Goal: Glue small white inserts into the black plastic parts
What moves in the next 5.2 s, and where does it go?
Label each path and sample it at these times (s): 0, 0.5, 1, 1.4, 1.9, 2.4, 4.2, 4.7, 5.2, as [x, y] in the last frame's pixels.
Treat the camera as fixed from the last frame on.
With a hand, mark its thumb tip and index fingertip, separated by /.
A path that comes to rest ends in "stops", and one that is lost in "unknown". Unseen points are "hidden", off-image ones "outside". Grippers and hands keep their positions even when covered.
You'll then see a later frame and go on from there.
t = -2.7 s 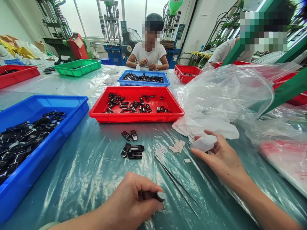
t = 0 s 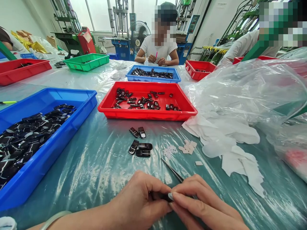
black plastic part: [162, 196] [162, 196] [160, 194] [167, 194] [168, 199] [166, 200] outside hidden hidden
left hand: [174, 206]/[178, 215] [174, 203]/[178, 214] [175, 204]/[175, 215] [173, 181]/[167, 204] [176, 183]/[168, 208] [173, 184]/[165, 205] [15, 123]/[12, 136] [13, 123]/[14, 127] [133, 150]/[137, 149]

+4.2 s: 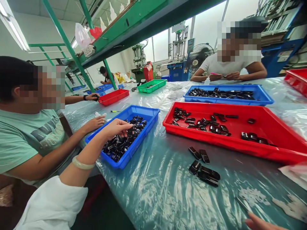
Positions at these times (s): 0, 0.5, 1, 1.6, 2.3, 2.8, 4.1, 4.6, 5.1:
black plastic part: [194, 167] [194, 167] [194, 166] [212, 185] outside [238, 227] outside outside outside
left hand: [137, 126]/[134, 132] [135, 125]/[132, 127] [202, 168]/[204, 170] [229, 183]/[221, 178] outside outside outside outside outside

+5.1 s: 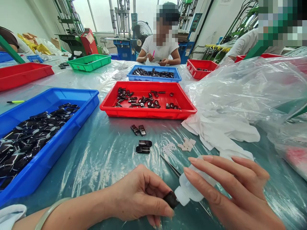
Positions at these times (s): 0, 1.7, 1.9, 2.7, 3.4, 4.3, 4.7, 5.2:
translucent glue bottle: [194, 185] hidden [219, 142] [196, 180] [192, 183] [213, 146] [215, 144] [210, 145]
black plastic part: [170, 201] [168, 205] [168, 204] [169, 201] [169, 202] [169, 196] [167, 196] [167, 193]
left hand: [177, 216]/[180, 213] [176, 222]/[179, 208] [177, 222]/[179, 208] [181, 224]/[178, 215] [179, 222]/[177, 213] [176, 206]/[177, 206] [175, 194]/[174, 206] [175, 203]/[173, 203]

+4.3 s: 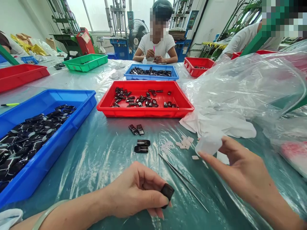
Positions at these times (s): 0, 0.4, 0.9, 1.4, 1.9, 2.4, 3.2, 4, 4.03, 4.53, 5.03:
black plastic part: [166, 194] [165, 195] [165, 192] [161, 189] [162, 190] [162, 188] [158, 188] [161, 188] stops
small white insert: [195, 157] [195, 157] [195, 157] [194, 157] [184, 167] [168, 186] [162, 187] [166, 188] stops
left hand: [173, 204]/[174, 205] [172, 192]/[171, 204] [172, 201]/[171, 202] [167, 196]/[170, 191] [164, 201]/[171, 195] [165, 198]/[176, 199] [166, 197]/[178, 195] [167, 199]/[170, 195] [167, 199]/[170, 194] stops
right hand: [201, 151]/[201, 140] [204, 139]/[204, 135] [214, 140]/[224, 124] [198, 156]/[191, 159] [187, 169]/[182, 171] [174, 190]/[161, 188] [172, 199]/[160, 194] [178, 148]/[171, 145] [177, 148]/[171, 145] [180, 153]/[175, 155] [178, 153]/[177, 160]

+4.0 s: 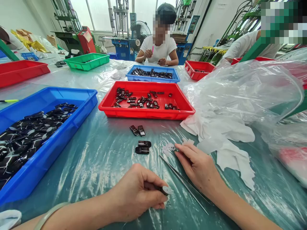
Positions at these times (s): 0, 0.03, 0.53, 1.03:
right hand: [179, 150]/[173, 147] [179, 150]/[172, 147] [182, 155]/[176, 157] [180, 155]/[179, 162]

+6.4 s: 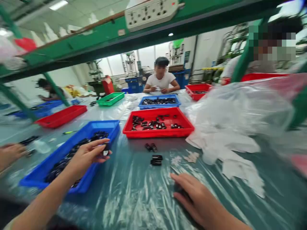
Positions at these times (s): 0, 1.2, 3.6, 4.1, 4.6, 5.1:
black plastic part: [156, 163] [156, 163] hidden hidden [181, 186] [175, 182]
right hand: [178, 190]/[170, 177] [178, 187]/[170, 186] [213, 147]/[213, 138] unknown

